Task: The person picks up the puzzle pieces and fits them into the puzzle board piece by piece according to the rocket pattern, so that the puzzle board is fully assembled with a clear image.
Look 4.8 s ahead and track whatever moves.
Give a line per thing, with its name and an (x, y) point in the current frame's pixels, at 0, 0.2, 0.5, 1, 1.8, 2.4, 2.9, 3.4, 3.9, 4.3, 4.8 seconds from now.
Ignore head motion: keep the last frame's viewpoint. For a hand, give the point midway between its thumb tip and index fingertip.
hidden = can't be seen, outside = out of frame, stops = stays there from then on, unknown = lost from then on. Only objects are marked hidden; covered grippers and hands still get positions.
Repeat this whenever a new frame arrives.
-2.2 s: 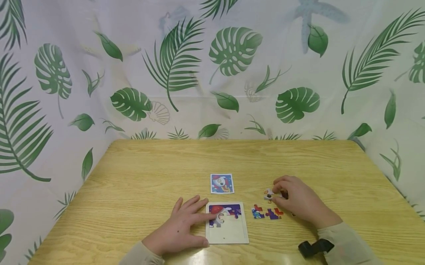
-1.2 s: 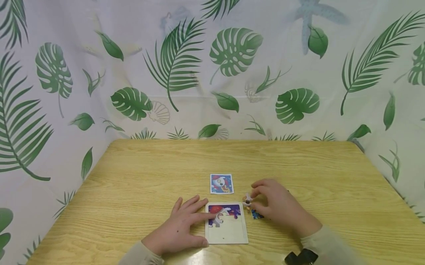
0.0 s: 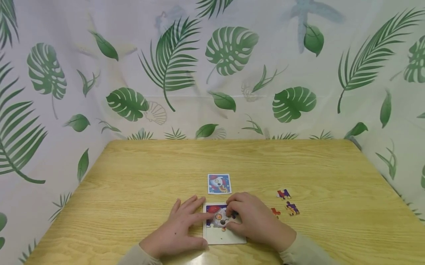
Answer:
red and purple puzzle piece: (284, 194) (284, 194) (284, 194) (284, 194) (284, 194) (284, 194) (283, 194) (282, 192) (282, 191) (267, 195) (240, 213)
right hand: (232, 214) (231, 213) (229, 213) (230, 212) (249, 193) (280, 183) (285, 187) (284, 186) (285, 187) (273, 191) (249, 206)

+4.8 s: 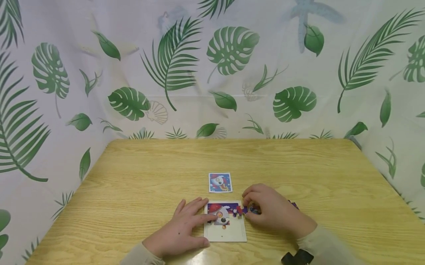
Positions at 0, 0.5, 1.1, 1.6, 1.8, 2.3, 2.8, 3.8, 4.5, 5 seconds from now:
red and purple puzzle piece: (241, 211) (234, 216) stops
blue and red puzzle piece: (255, 210) (255, 210) (255, 210) (255, 210) (255, 210) (255, 210) (256, 210) (253, 208) (223, 225) (213, 228)
left hand: (221, 221) (221, 220) (226, 221) (233, 224) (232, 223) (220, 218) (219, 217) stops
right hand: (250, 204) (242, 212) (241, 211) (242, 213) (242, 212) (243, 211) (258, 202) (259, 203) (232, 218) (223, 221)

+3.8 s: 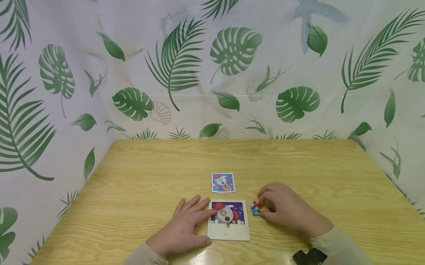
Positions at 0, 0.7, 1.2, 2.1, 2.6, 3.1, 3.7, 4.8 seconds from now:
blue and red puzzle piece: (256, 208) (226, 225) (216, 228) stops
purple and orange puzzle piece: (275, 212) (275, 212) (275, 212) (275, 212) (275, 212) (275, 212) (276, 212) (263, 212)
right hand: (262, 204) (235, 218) (226, 221) (226, 219) (240, 204) (268, 196) (277, 205) (268, 206)

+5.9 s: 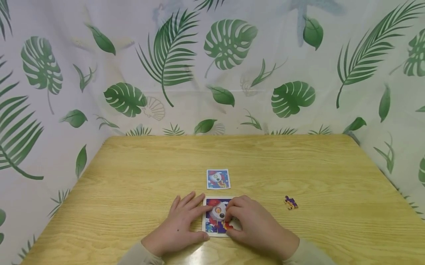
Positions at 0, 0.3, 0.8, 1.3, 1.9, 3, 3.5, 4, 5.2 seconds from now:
purple and yellow puzzle piece: (291, 202) (291, 202) (291, 202) (291, 202) (291, 202) (291, 202) (287, 199) (287, 198) (233, 222)
left hand: (219, 213) (220, 219) (221, 224) stops
right hand: (231, 219) (231, 218) (234, 220) (233, 218) (236, 215) (290, 194) (289, 194) (290, 193) (242, 217)

